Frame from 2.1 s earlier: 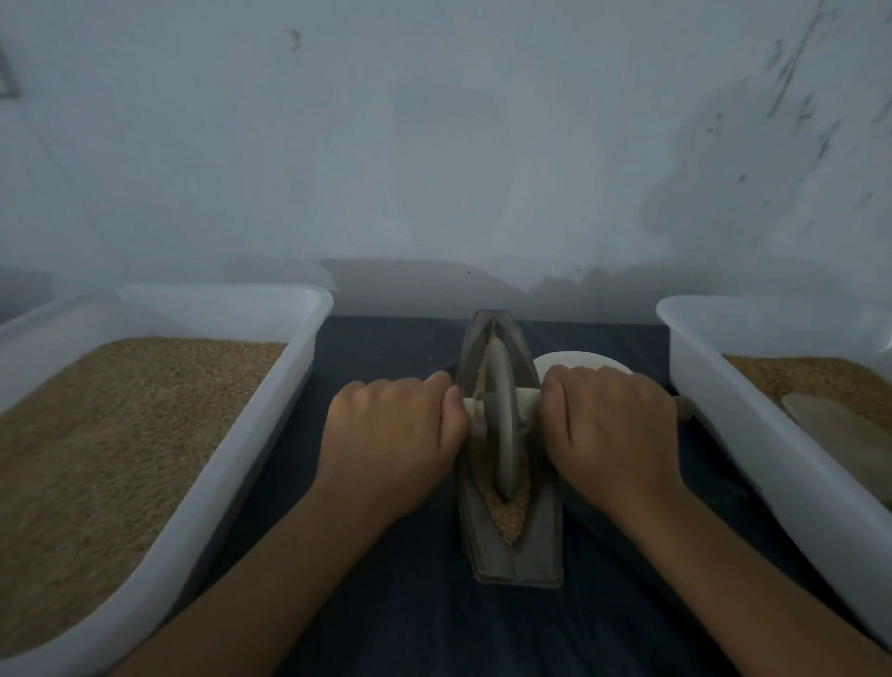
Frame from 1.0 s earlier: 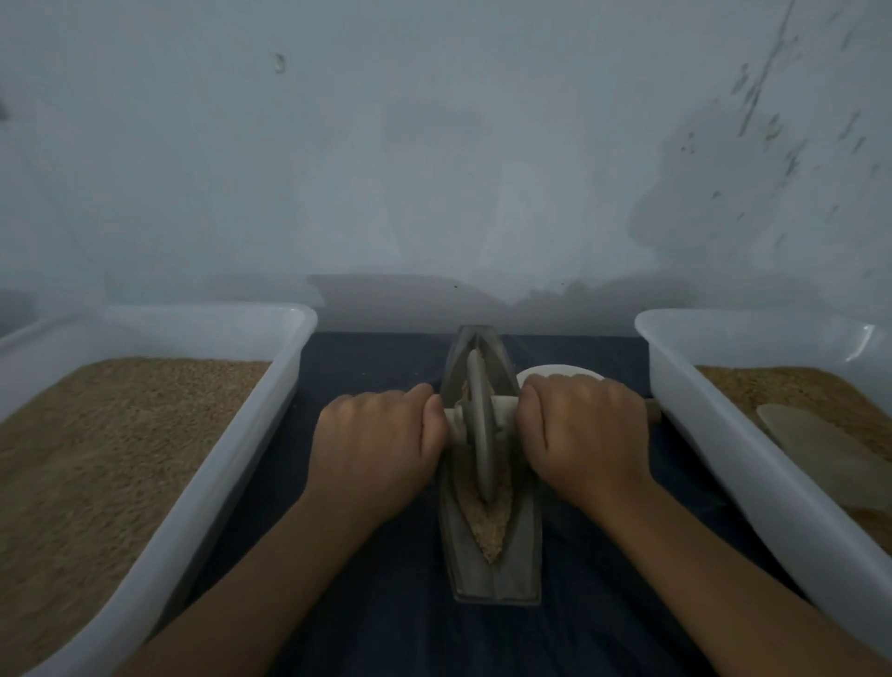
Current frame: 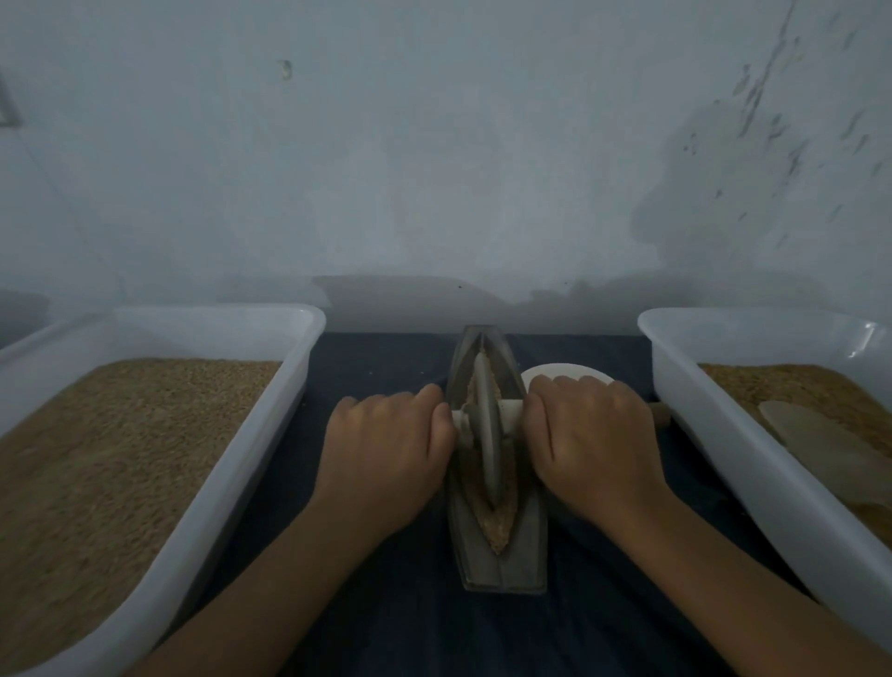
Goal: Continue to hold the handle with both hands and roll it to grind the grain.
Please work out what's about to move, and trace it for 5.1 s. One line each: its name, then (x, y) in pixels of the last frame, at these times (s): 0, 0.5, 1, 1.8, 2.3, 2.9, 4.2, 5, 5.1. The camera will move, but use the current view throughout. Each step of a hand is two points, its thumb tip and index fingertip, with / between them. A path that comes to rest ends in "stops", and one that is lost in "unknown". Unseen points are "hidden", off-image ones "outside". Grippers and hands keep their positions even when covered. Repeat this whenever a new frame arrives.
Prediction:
metal grinding wheel with wrapped wooden handle: (488, 423) (479, 368) (490, 422) (489, 396) (490, 394) (482, 405) (481, 429) (487, 373) (490, 401)
left hand: (440, 404)/(427, 436) (444, 353)/(429, 359) (437, 404)/(423, 435) (436, 392)/(427, 401) (452, 365)/(428, 376) (443, 382)/(424, 407) (435, 412)/(417, 436) (458, 338)/(430, 361) (451, 392)/(426, 398)
right hand: (538, 389)/(551, 433) (512, 329)/(533, 363) (536, 390)/(552, 428) (531, 361)/(548, 402) (531, 359)/(549, 401) (529, 375)/(543, 419) (530, 396)/(545, 432) (525, 340)/(539, 365) (531, 375)/(543, 405)

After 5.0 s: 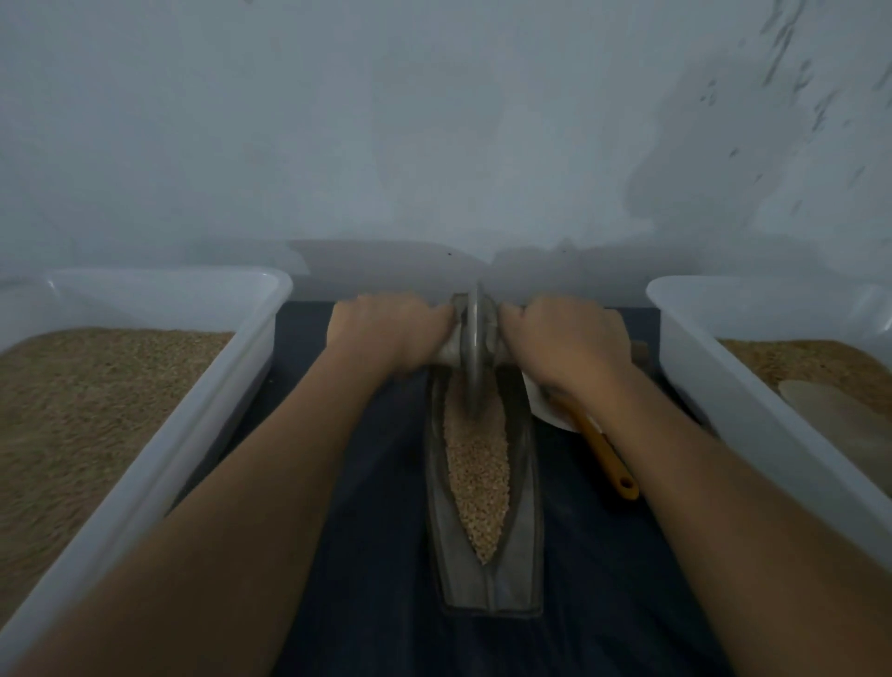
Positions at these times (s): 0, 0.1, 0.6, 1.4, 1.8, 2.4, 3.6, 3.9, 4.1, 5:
metal grinding wheel with wrapped wooden handle: (477, 348) (480, 380) (478, 382) (484, 406) (478, 362) (478, 382) (478, 392) (478, 386) (481, 342) (479, 387)
left hand: (444, 307)/(413, 333) (434, 369)/(406, 376) (425, 358)/(401, 379) (420, 396)/(403, 426) (429, 334)/(408, 354) (425, 363)/(406, 380) (423, 361)/(408, 385) (419, 358)/(405, 382) (427, 306)/(413, 324) (425, 366)/(410, 388)
right hand: (521, 309)/(537, 339) (528, 350)/(541, 384) (525, 346)/(543, 392) (537, 368)/(544, 418) (521, 317)/(544, 364) (515, 349)/(539, 391) (528, 350)/(546, 404) (528, 346)/(546, 393) (519, 303)/(536, 335) (528, 353)/(543, 391)

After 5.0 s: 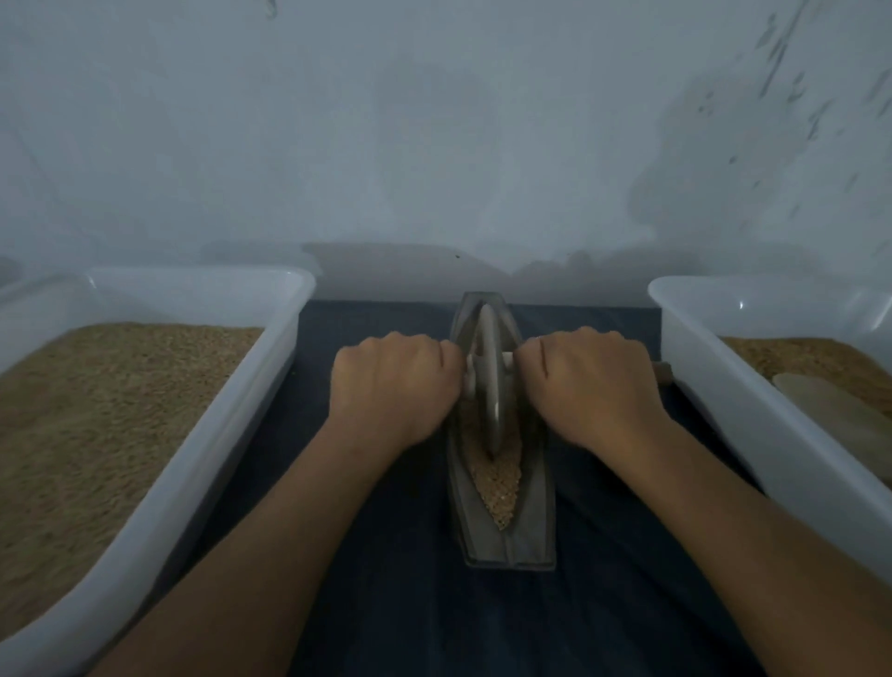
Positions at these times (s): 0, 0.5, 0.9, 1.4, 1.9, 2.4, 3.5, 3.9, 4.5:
metal grinding wheel with wrapped wooden handle: (491, 375) (483, 324) (486, 379) (490, 342) (476, 352) (483, 383) (493, 395) (480, 329) (485, 389)
left hand: (440, 356)/(427, 377) (440, 308)/(425, 319) (430, 372)/(419, 390) (452, 306)/(430, 329) (437, 333)/(426, 344) (436, 368)/(420, 389) (450, 360)/(430, 396) (440, 303)/(432, 318) (450, 375)/(428, 401)
right hand: (536, 342)/(549, 379) (520, 295)/(532, 324) (536, 346)/(544, 386) (522, 299)/(542, 338) (514, 304)/(542, 350) (531, 350)/(547, 393) (541, 364)/(550, 402) (511, 281)/(533, 322) (536, 359)/(545, 392)

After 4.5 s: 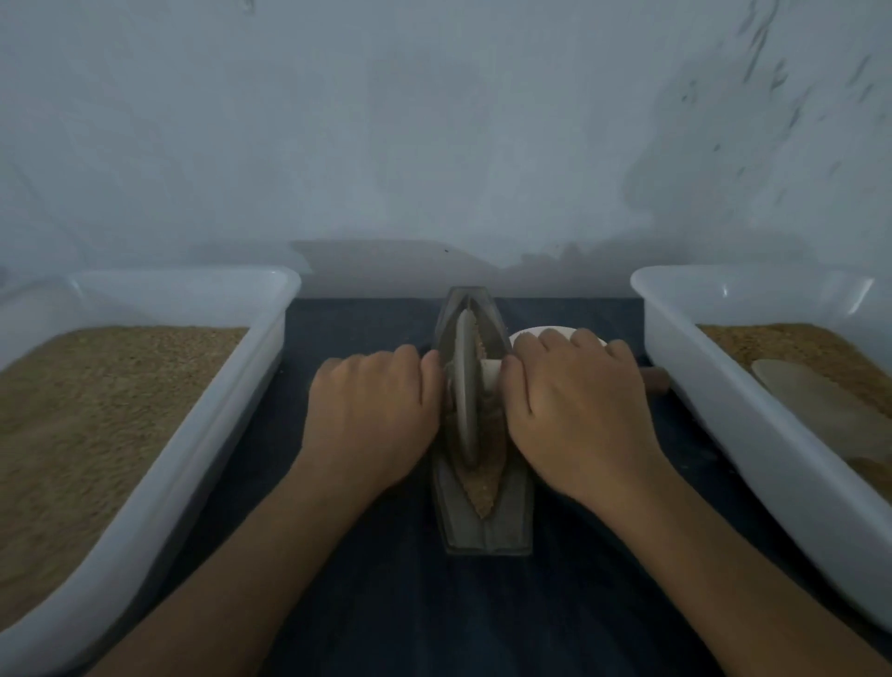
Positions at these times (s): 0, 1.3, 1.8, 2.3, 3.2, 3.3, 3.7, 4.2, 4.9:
metal grinding wheel with wrapped wooden handle: (468, 384) (473, 399) (474, 325) (473, 374) (471, 342) (476, 354) (476, 385) (486, 337) (473, 333)
left hand: (435, 371)/(414, 397) (432, 374)/(408, 413) (429, 296)/(419, 306) (431, 362)/(413, 386) (430, 321)/(419, 332) (434, 338)/(413, 354) (434, 359)/(409, 403) (451, 297)/(432, 320) (427, 311)/(418, 323)
right hand: (517, 353)/(528, 386) (525, 376)/(534, 408) (502, 283)/(520, 322) (517, 343)/(527, 384) (508, 304)/(519, 327) (513, 316)/(520, 349) (516, 351)/(523, 377) (518, 307)/(528, 333) (510, 289)/(527, 324)

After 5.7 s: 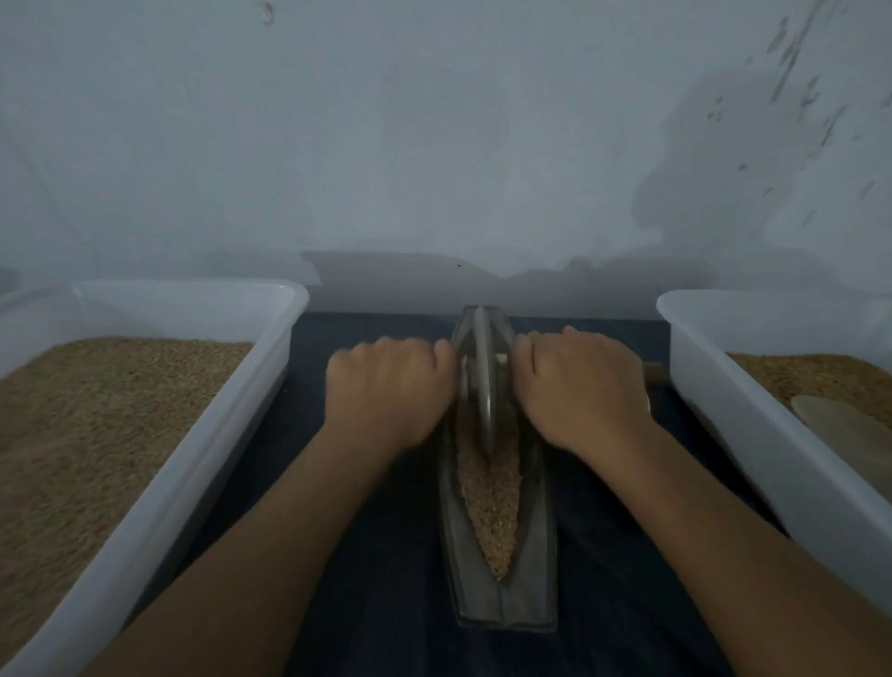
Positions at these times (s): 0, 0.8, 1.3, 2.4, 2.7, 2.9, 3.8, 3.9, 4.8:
metal grinding wheel with wrapped wooden handle: (485, 377) (487, 404) (482, 388) (485, 430) (484, 375) (481, 341) (499, 350) (495, 345) (483, 344)
left hand: (435, 365)/(421, 372) (443, 395)/(418, 410) (440, 379)/(422, 388) (423, 450)/(410, 461) (435, 356)/(421, 360) (435, 307)/(419, 330) (446, 305)/(430, 334) (449, 305)/(433, 331) (440, 316)/(425, 331)
right hand: (527, 332)/(542, 379) (539, 370)/(545, 407) (527, 343)/(539, 399) (535, 401)/(550, 395) (518, 323)/(539, 372) (509, 290)/(527, 327) (521, 306)/(534, 345) (521, 304)/(531, 344) (515, 306)/(527, 336)

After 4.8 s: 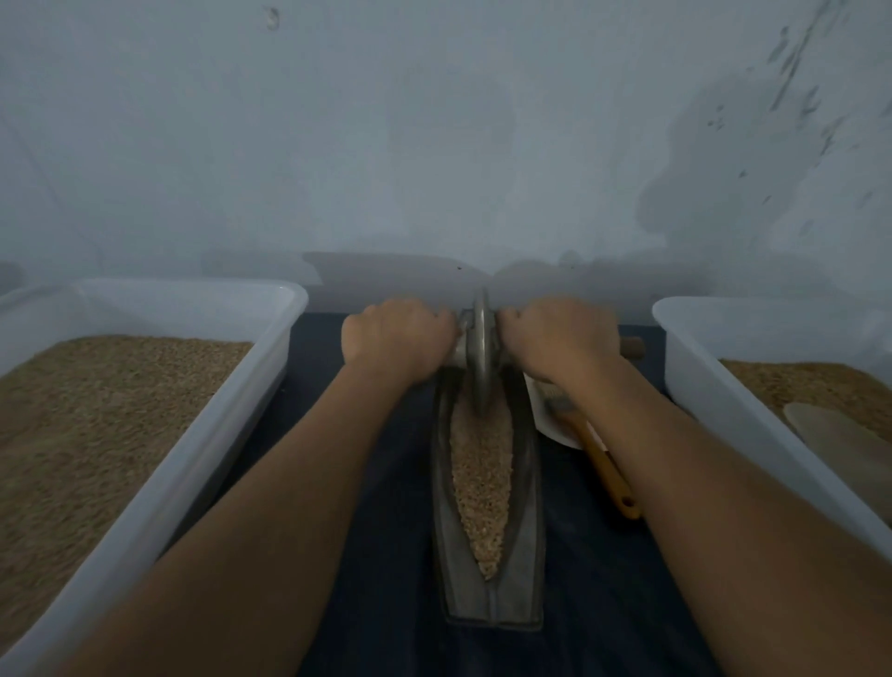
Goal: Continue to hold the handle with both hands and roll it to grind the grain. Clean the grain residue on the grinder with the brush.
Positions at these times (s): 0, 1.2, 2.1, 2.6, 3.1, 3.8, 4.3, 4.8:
metal grinding wheel with wrapped wooden handle: (481, 348) (476, 404) (446, 381) (427, 372) (424, 372) (407, 365) (405, 365) (410, 370)
orange-handled brush: (595, 451) hidden (588, 429) (564, 337) (525, 365) (514, 374) (508, 377) (506, 349)
left hand: (438, 319)/(424, 333) (424, 380)/(397, 428) (380, 353)/(381, 427) (366, 365)/(367, 422) (356, 375)/(370, 420) (347, 378)/(364, 412) (342, 383)/(358, 413) (347, 381)/(366, 417)
right hand: (513, 310)/(524, 341) (515, 362)/(531, 410) (595, 453)/(610, 440) (589, 339)/(586, 355) (539, 358)/(543, 379) (522, 357)/(533, 382) (519, 362)/(531, 388) (521, 319)/(537, 349)

